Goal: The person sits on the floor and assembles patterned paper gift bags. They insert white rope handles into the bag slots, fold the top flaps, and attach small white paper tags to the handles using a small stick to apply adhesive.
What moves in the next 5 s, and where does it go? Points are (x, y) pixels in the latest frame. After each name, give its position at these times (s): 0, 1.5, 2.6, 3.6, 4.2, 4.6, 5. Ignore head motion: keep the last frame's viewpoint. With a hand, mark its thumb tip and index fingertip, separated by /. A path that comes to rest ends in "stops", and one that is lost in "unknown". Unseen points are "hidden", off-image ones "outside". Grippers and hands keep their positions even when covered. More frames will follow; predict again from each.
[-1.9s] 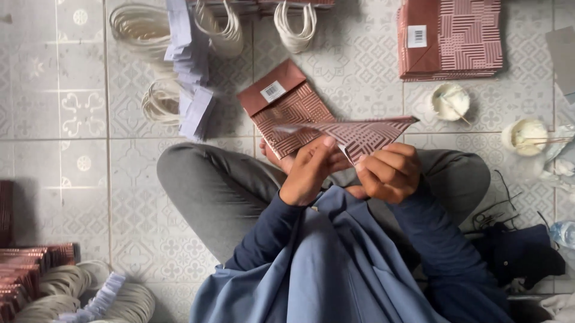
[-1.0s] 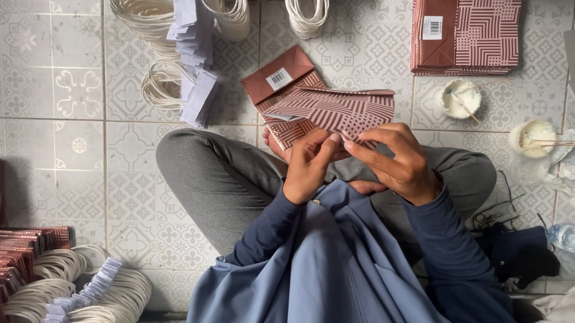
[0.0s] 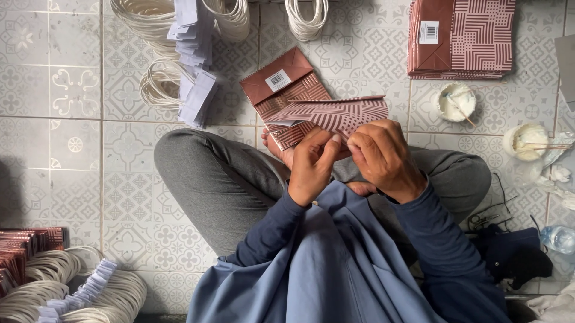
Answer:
pink patterned paper bag: (336, 115) (336, 112) (336, 87) (515, 80) (541, 75) (536, 73) (536, 73)
left hand: (337, 134)/(336, 151) (336, 133)/(341, 146) (342, 148)/(342, 139) (514, 80)/(536, 56) (553, 55)/(559, 36) (290, 101)/(295, 86) (269, 121)/(249, 98)
right hand: (349, 141)/(352, 139) (350, 145)/(371, 125) (394, 117)/(435, 88) outside outside (475, 77)/(477, 65) (332, 112)/(340, 102)

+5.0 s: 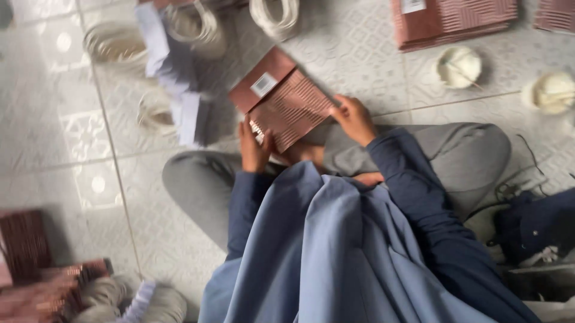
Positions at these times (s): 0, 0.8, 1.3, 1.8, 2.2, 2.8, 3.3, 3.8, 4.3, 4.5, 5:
shiny copper patterned paper bag: (282, 100) (287, 96) (291, 83) (291, 83) (291, 83) (291, 83) (291, 83) (291, 83) (293, 81) (294, 81) (285, 78)
left hand: (269, 130)/(246, 112) (283, 135)/(263, 120) (304, 137)/(300, 122) (315, 131)/(309, 125) (308, 138)/(310, 134) (299, 136)/(298, 134) (252, 128)/(260, 136) (249, 140)/(247, 137) (278, 111)/(247, 102) (273, 107)/(257, 101) (238, 100)/(243, 96)
right hand: (328, 109)/(335, 96) (341, 84)/(346, 62) (338, 99)/(342, 78) (310, 126)/(305, 114) (317, 123)/(312, 102) (312, 131)/(310, 102) (311, 131)/(311, 108) (313, 125)/(307, 112) (318, 125)/(310, 113) (319, 124)/(311, 112) (315, 118)/(308, 112)

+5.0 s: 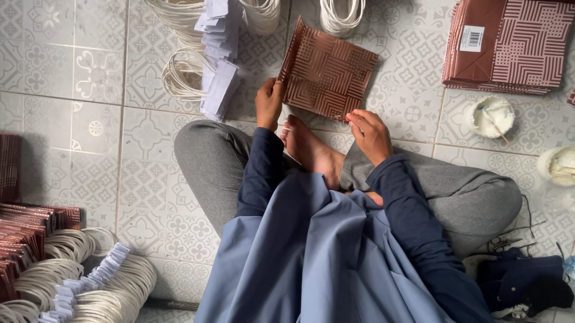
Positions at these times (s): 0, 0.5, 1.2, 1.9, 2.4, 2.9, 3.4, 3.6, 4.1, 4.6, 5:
shiny copper patterned paper bag: (329, 74) (331, 75) (329, 79) (352, 85) (421, 96) (458, 105) (428, 112) (438, 107) (504, 121) (508, 130) (537, 129)
left hand: (279, 82)/(284, 80) (288, 85)/(288, 79) (303, 104)/(300, 91) (292, 103)/(296, 91) (339, 118)/(340, 98) (373, 118)/(342, 81) (383, 110)/(357, 92) (385, 120)/(360, 113) (455, 126)/(422, 68) (449, 131)/(420, 73) (447, 136)/(422, 86)
right hand: (350, 122)/(346, 115) (351, 123)/(348, 115) (354, 126)/(351, 117) (377, 117)/(382, 108) (440, 136)/(452, 120) (465, 152)/(476, 136) (462, 160)/(467, 141) (466, 163)/(476, 141) (502, 168)/(494, 148) (511, 164)/(510, 142) (499, 174)/(529, 148)

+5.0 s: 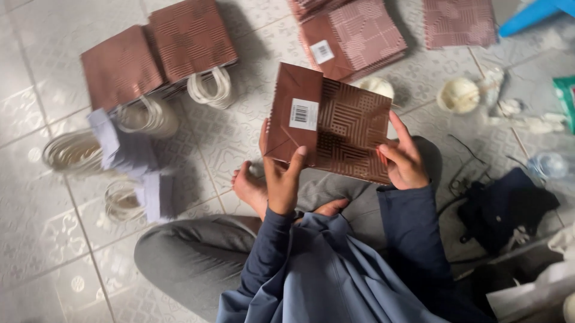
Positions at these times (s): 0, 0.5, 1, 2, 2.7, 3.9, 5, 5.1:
shiny copper patterned paper bag: (329, 124) (448, 42) outside outside stops
pink patterned paper bag: (354, 38) (354, 38) (354, 38) (354, 38) (350, 28) (354, 8) (284, 102) (282, 100)
left hand: (301, 151)/(266, 125) (377, 71)/(369, 60) (430, 12)/outside (298, 148)/(298, 137) (329, 78)/(322, 65) (327, 64)/(317, 52) (261, 141)/(252, 127) (265, 138)/(261, 127)
right hand: (382, 146)/(393, 114) (452, 114)/(462, 98) (482, 18)/(495, 18) outside (387, 26)/(398, 9) (396, 3)/outside (332, 100)/(325, 94) (325, 104)/(315, 99)

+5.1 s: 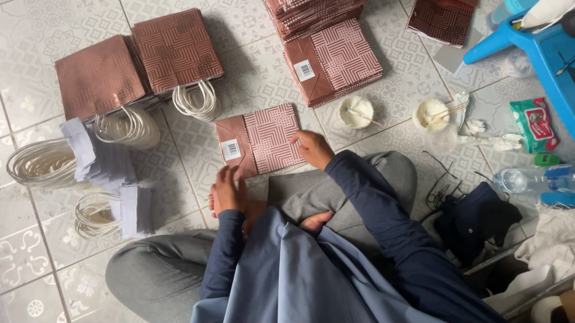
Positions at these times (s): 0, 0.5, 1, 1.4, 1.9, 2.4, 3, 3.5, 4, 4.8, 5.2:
left hand: (242, 180)/(238, 169) (268, 180)/(263, 175) (259, 179)/(257, 180) (263, 183)/(260, 181) (259, 184)/(260, 186) (251, 179)/(253, 192) (268, 182)/(266, 179) (260, 181)/(262, 182) (253, 178)/(258, 183) (237, 176)/(251, 179) (248, 192)/(255, 191)
right hand: (302, 147)/(292, 142) (265, 173)/(254, 164) (263, 177)/(253, 159) (265, 179)/(255, 157) (266, 178)/(254, 156) (266, 176)/(255, 155) (262, 182)/(250, 161) (264, 183)/(251, 161) (263, 184)/(251, 161) (275, 166)/(267, 163) (268, 176)/(262, 166)

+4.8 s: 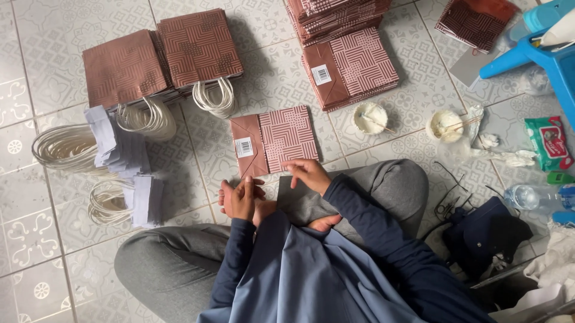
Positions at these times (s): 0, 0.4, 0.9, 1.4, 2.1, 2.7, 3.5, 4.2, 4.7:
white rope handle with paper tab: hidden hidden hidden hidden hidden hidden (126, 194) (140, 185) (242, 169)
left hand: (250, 174)/(262, 179) (259, 191)/(265, 190) (258, 190)/(263, 189) (257, 189)/(261, 185) (260, 191)/(263, 189) (237, 189)/(238, 190) (156, 203)/(129, 203) (168, 203)/(143, 198) (238, 193)/(234, 186)
right hand: (289, 167)/(281, 163) (280, 176)/(275, 166) (279, 174)/(274, 166) (278, 178)/(273, 169) (277, 178)/(272, 168) (279, 174)/(274, 166) (169, 202)/(159, 192) (155, 190)/(156, 171) (265, 170)/(265, 157)

